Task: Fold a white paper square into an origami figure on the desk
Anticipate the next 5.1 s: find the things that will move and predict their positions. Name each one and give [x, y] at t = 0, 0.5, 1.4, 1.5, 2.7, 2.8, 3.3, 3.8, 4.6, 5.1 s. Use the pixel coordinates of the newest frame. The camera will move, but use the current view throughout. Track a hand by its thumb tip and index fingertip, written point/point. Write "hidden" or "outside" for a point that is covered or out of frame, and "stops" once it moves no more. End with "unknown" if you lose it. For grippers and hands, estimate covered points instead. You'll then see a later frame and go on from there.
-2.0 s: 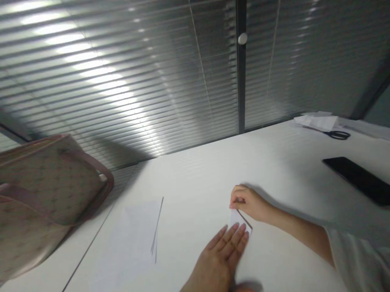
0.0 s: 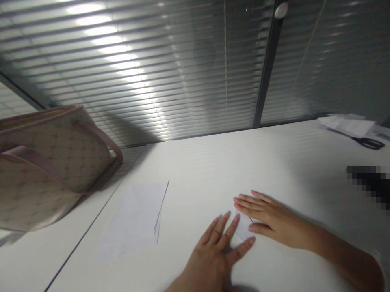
folded white origami paper: [243, 226] [244, 217] [243, 217] [243, 217] [245, 227] stops
left hand: outside/[255, 240] [236, 229]/[235, 217] [239, 229]/[235, 215] [239, 229]/[235, 215] [244, 252]/[245, 229] [248, 260]/[246, 228] [250, 259]/[247, 227] [241, 260]/[248, 222] [233, 252]/[243, 229] [234, 250]/[252, 228]
right hand: [250, 230]/[232, 207] [249, 222]/[242, 206] [251, 222]/[243, 209] [252, 221]/[243, 208] [263, 241]/[245, 230] [263, 241]/[245, 230] [261, 235]/[245, 226] [263, 238]/[244, 226] stops

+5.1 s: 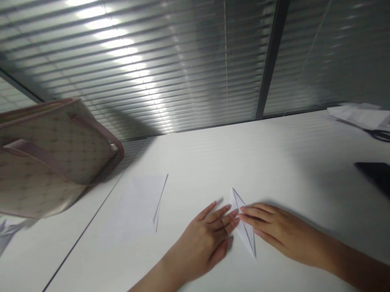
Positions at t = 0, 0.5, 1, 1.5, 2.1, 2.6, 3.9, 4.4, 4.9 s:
left hand: [229, 241]/[248, 222] [232, 263]/[249, 236] [245, 269]/[249, 230] [239, 232]/[239, 222] [237, 221]/[229, 203] [233, 220]/[233, 203] [228, 241]/[245, 225] [238, 246]/[247, 224] [245, 246]/[246, 226]
right hand: [256, 232]/[237, 218] [248, 213]/[244, 211] [251, 212]/[246, 206] [247, 218]/[240, 207] [250, 217]/[247, 192] [247, 216]/[240, 198] [263, 232]/[241, 225] [259, 232]/[239, 221] [252, 239]/[242, 232]

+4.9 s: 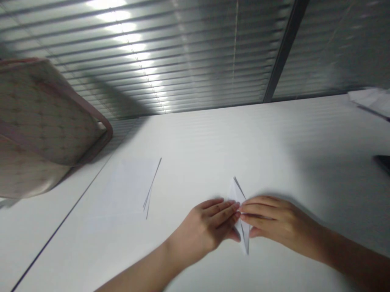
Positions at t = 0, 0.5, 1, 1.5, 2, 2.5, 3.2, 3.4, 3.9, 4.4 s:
folded white origami paper: [240, 213] [242, 207] [249, 255] [246, 253] [234, 229] [235, 230] [238, 221] [239, 221] [240, 220] [238, 217]
left hand: [242, 240]/[245, 218] [246, 237]/[248, 222] [255, 237]/[247, 248] [253, 235]/[244, 245] [236, 211]/[230, 224] [239, 213]/[233, 226] [235, 213]/[226, 228] [234, 211]/[226, 230] [233, 214]/[224, 230] [236, 213]/[226, 231]
right hand: [250, 232]/[240, 224] [253, 230]/[248, 232] [246, 212]/[245, 219] [247, 209]/[241, 218] [241, 221]/[248, 235] [235, 225]/[242, 235] [238, 218]/[249, 229] [239, 218]/[249, 229] [240, 214]/[248, 227] [240, 209]/[248, 226]

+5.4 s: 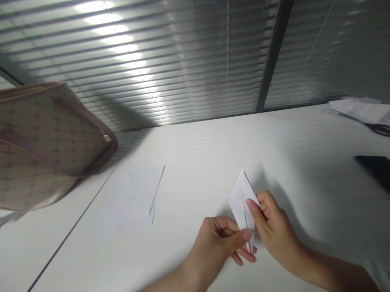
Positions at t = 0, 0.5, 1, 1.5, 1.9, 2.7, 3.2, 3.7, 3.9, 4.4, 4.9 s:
folded white origami paper: [244, 206] [237, 201] [247, 205] [231, 207] [239, 226] [235, 216] [239, 212] [241, 209] [241, 209] [239, 205] [242, 211]
left hand: [255, 228]/[250, 247] [253, 226]/[248, 241] [238, 223]/[228, 230] [235, 206]/[234, 220] [239, 214]/[234, 223] [230, 210]/[225, 197] [244, 248]/[241, 212] [250, 254]/[239, 210] [250, 254]/[240, 210] [236, 238]/[248, 228] [232, 258]/[240, 228]
right hand: [249, 204]/[256, 216] [235, 211]/[245, 214] [249, 193]/[249, 196] [237, 215]/[239, 198] [240, 209]/[240, 193] [239, 208]/[241, 201] [246, 204]/[242, 200] [246, 216]/[240, 197] [247, 214]/[240, 197] [253, 216]/[241, 214] [254, 222]/[245, 222]

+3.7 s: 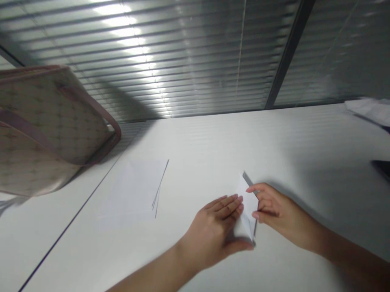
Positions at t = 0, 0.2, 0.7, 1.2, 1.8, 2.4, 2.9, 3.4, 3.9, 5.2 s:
folded white origami paper: [247, 208] [247, 208] [245, 203] [249, 209] [246, 210] [242, 213] [242, 215] [244, 214] [244, 214] [237, 218]
left hand: [256, 254]/[245, 209] [256, 254]/[245, 208] [242, 237]/[255, 227] [237, 257]/[246, 227] [244, 242]/[251, 226] [239, 228]/[238, 233] [244, 230]/[237, 232] [237, 222]/[235, 230] [237, 224]/[235, 231] [229, 233]/[231, 231]
right hand: [252, 215]/[247, 195] [254, 213]/[246, 195] [260, 215]/[248, 212] [261, 222]/[251, 221] [257, 219]/[253, 221] [254, 212]/[254, 219] [252, 211]/[253, 215] [252, 211]/[255, 215] [251, 210]/[255, 214] [249, 211]/[245, 216]

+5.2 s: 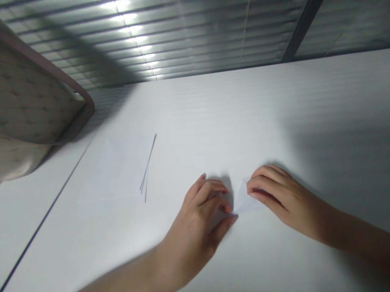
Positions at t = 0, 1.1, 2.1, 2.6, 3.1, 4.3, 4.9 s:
folded white origami paper: [240, 200] [238, 202] [241, 197] [241, 198] [252, 205] [239, 219] [226, 230]
left hand: [230, 217]/[233, 216] [216, 216]/[229, 218] [224, 209]/[230, 215] [226, 210]/[229, 217] [265, 269]/[268, 239] [244, 265]/[250, 237] [250, 269]/[257, 234]
right hand: [254, 192]/[249, 198] [250, 198]/[253, 205] [248, 196]/[250, 203] [248, 197]/[251, 203] [255, 201]/[259, 212] [263, 217]/[246, 211] [265, 214]/[254, 216]

